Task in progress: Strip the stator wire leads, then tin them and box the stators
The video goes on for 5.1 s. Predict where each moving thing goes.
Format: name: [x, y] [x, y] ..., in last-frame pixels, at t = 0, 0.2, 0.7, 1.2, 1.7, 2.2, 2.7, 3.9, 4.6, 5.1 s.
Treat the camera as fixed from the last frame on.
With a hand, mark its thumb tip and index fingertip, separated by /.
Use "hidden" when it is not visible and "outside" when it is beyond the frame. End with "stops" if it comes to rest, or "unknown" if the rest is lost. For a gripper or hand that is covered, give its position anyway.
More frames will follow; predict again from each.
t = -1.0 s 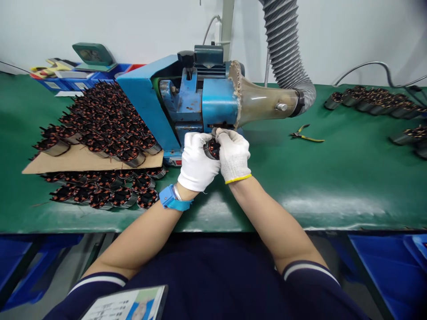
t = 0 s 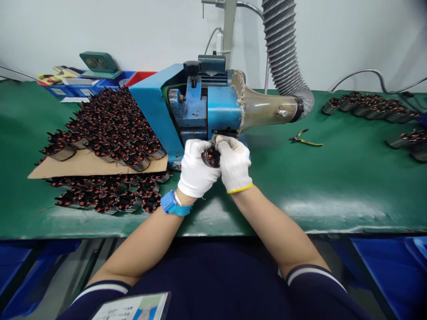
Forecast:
copper-wound stator: [212, 156] [218, 169] [227, 168] [224, 169] [225, 172] [214, 154] [218, 152] [219, 154] [207, 167] [2, 235]
left hand: [220, 159]/[211, 148] [234, 174]/[216, 157] [227, 176]/[236, 155] [232, 179]/[226, 152] [236, 178]/[226, 161] [220, 161]/[210, 144] [223, 155]/[213, 140] [229, 159]/[217, 142] [214, 171]/[217, 163] [43, 224]/[25, 216]
right hand: [220, 138]/[216, 140] [223, 174]/[225, 152] [232, 182]/[235, 160] unknown

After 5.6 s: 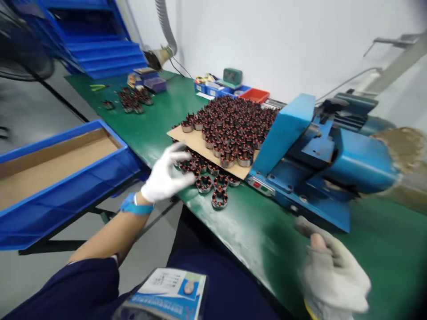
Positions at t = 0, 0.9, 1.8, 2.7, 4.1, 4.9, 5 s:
copper-wound stator: [220, 199] [257, 232] [321, 190] [310, 217] [309, 218] [304, 193] [311, 199]
left hand: [191, 174]/[187, 153] [269, 249]/[266, 226] [336, 200]/[333, 189] [339, 244]/[325, 205] [320, 234]/[323, 209] [317, 212]/[317, 185] [318, 211]/[318, 185]

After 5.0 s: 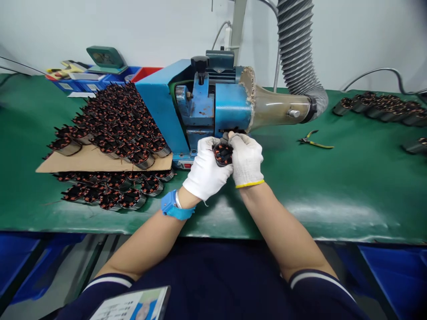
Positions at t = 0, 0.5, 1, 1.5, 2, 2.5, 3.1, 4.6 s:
copper-wound stator: [223, 154] [227, 175] [233, 177] [233, 179] [225, 170] [224, 154] [222, 165] [222, 153]
left hand: [228, 160]/[215, 141] [243, 184]/[228, 161] [245, 193]/[241, 164] [244, 188]/[236, 167] [232, 174]/[224, 161] [229, 158]/[221, 141] [230, 168]/[222, 153] [230, 156]/[219, 140]
right hand: [227, 130]/[223, 135] [234, 187]/[238, 159] [259, 180]/[256, 169] [259, 161]/[251, 162] [232, 153]/[226, 153] [229, 134]/[225, 136] [231, 146]/[225, 147] [230, 135]/[226, 135]

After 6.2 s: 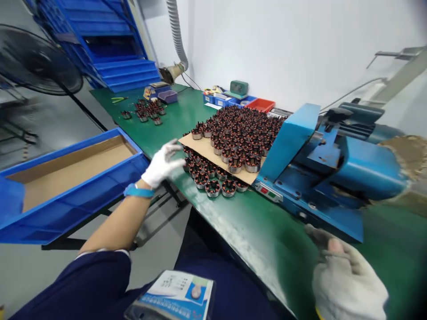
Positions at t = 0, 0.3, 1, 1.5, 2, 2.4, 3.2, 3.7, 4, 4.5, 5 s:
copper-wound stator: [213, 188] [215, 191] [298, 243] [306, 239] [323, 199] [329, 197] [317, 217] [309, 217] [310, 229] [307, 229] [308, 213]
left hand: [187, 161]/[180, 149] [220, 206]/[216, 196] [294, 263]/[306, 261] [310, 266]/[315, 257] [328, 215]/[336, 188] [342, 212]/[346, 187] [330, 236]/[339, 208] [338, 247]/[326, 209] [330, 246]/[327, 217] [330, 243]/[326, 219] [322, 225]/[317, 203]

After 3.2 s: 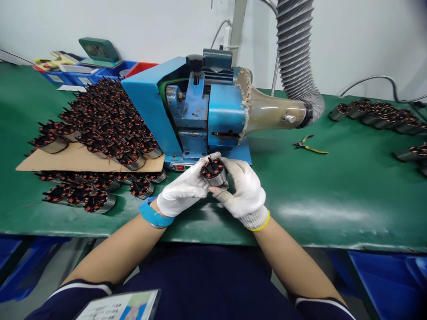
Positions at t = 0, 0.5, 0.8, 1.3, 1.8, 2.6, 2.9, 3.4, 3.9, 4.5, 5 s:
copper-wound stator: [214, 172] [211, 175] [214, 184] [213, 185] [213, 170] [211, 167] [211, 176] [222, 175] [220, 180] [213, 184] [213, 169]
left hand: [214, 187]/[222, 155] [230, 188]/[216, 161] [229, 189]/[213, 170] [228, 186]/[213, 172] [222, 175]/[208, 161] [223, 172]/[207, 154] [229, 184]/[222, 166] [211, 198]/[228, 161] [235, 194]/[224, 165] [228, 185]/[209, 174] [221, 177]/[214, 155]
right hand: [211, 191]/[218, 159] [278, 153]/[265, 171] [243, 165]/[236, 169] [262, 157]/[256, 158] [223, 151]/[219, 151] [224, 150]/[218, 149] [210, 201]/[224, 168] [217, 192]/[232, 162] [270, 170]/[261, 167] [261, 162]/[252, 160] [220, 146]/[217, 145]

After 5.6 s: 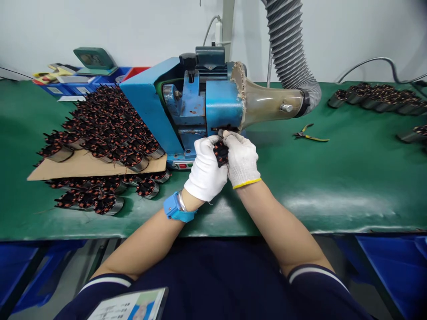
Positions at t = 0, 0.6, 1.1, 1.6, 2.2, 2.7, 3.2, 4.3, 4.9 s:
copper-wound stator: [221, 154] [217, 169] [219, 152] [217, 151] [160, 196] outside hidden hidden hidden
copper-wound stator: [109, 204] [109, 204] [109, 204] [109, 204] [109, 204] [109, 204] [112, 214] [224, 170] [223, 151]
left hand: [225, 162]/[221, 137] [223, 172]/[215, 156] [227, 157]/[215, 139] [227, 157]/[215, 137] [157, 209]/[168, 181] [11, 230]/outside [125, 215]/[112, 211] [227, 180]/[226, 156] [221, 160]/[221, 140]
right hand: [224, 130]/[220, 132] [224, 150]/[218, 148] [222, 133]/[219, 132] [224, 133]/[220, 132] [238, 160]/[223, 166] unknown

